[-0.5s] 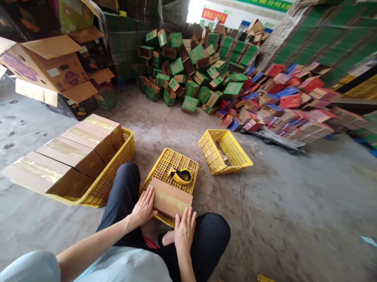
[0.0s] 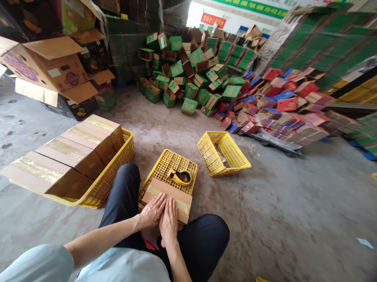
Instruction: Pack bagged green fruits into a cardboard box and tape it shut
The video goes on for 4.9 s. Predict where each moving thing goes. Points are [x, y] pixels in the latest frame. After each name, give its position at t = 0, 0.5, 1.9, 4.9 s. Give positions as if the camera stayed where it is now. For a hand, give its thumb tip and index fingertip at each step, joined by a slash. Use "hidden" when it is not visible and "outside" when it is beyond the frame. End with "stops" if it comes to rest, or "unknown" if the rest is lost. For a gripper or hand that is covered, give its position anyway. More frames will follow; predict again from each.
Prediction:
left hand: [160, 216]/[167, 199] [151, 210]/[153, 191] [163, 208]/[158, 187] [158, 213]/[153, 192]
right hand: [165, 211]/[166, 200] [176, 211]/[184, 204] [179, 217]/[187, 208] unknown

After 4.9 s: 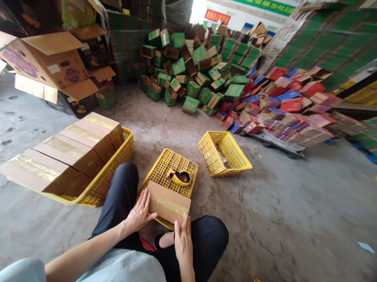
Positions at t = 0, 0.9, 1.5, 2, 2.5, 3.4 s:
left hand: [156, 214]/[152, 193] [162, 209]/[170, 199] [155, 211]/[153, 194] [157, 217]/[161, 202] [153, 218]/[154, 200] [161, 208]/[163, 196]

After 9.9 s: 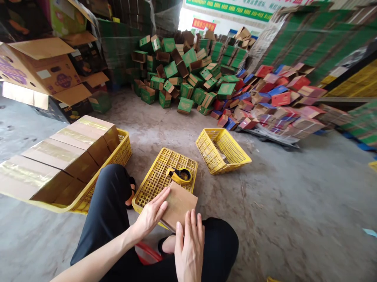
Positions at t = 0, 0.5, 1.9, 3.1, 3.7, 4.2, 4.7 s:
small taped brown cardboard box: [177, 208] [178, 204] [177, 208] [173, 209] [156, 195] [167, 202] [166, 203]
left hand: [166, 204]/[170, 189] [166, 207]/[170, 198] [163, 206]/[169, 194] [179, 242]/[188, 210] [144, 191]/[143, 172] [151, 198]/[147, 180] [154, 205]/[147, 186]
right hand: [178, 228]/[189, 210] [170, 212]/[175, 194] [180, 231]/[182, 212] [196, 237]/[185, 220] [171, 211]/[173, 206] [190, 214]/[192, 209] [175, 216]/[189, 208]

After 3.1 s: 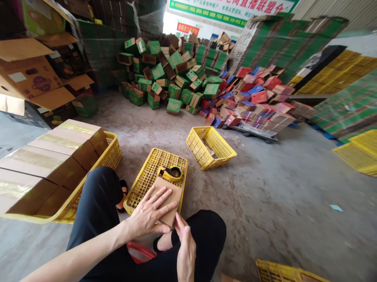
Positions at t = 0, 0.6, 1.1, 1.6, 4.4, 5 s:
small taped brown cardboard box: [163, 203] [147, 193] [159, 199] [158, 199] [161, 202] [154, 195]
left hand: [170, 232]/[177, 202] [135, 189]/[133, 171] [142, 196]/[138, 179] [145, 203]/[138, 185] unknown
right hand: [185, 226]/[175, 213] [163, 207]/[166, 202] [181, 207]/[183, 203] [167, 210]/[180, 202] [178, 209]/[185, 196] [144, 213]/[156, 193]

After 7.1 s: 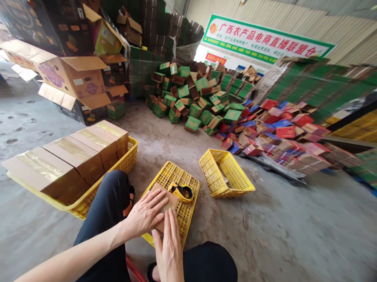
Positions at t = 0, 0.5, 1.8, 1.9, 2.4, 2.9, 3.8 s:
left hand: [163, 215]/[169, 199] [163, 217]/[170, 200] [163, 217]/[168, 200] [162, 218]/[168, 200] [162, 217]/[167, 201] [153, 201]/[163, 194] [152, 203]/[162, 191]
right hand: [155, 230]/[169, 211] [159, 238]/[165, 220] [162, 234]/[168, 217] [161, 234]/[167, 217] [161, 215]/[167, 200] [144, 221]/[152, 203] [149, 213]/[154, 195]

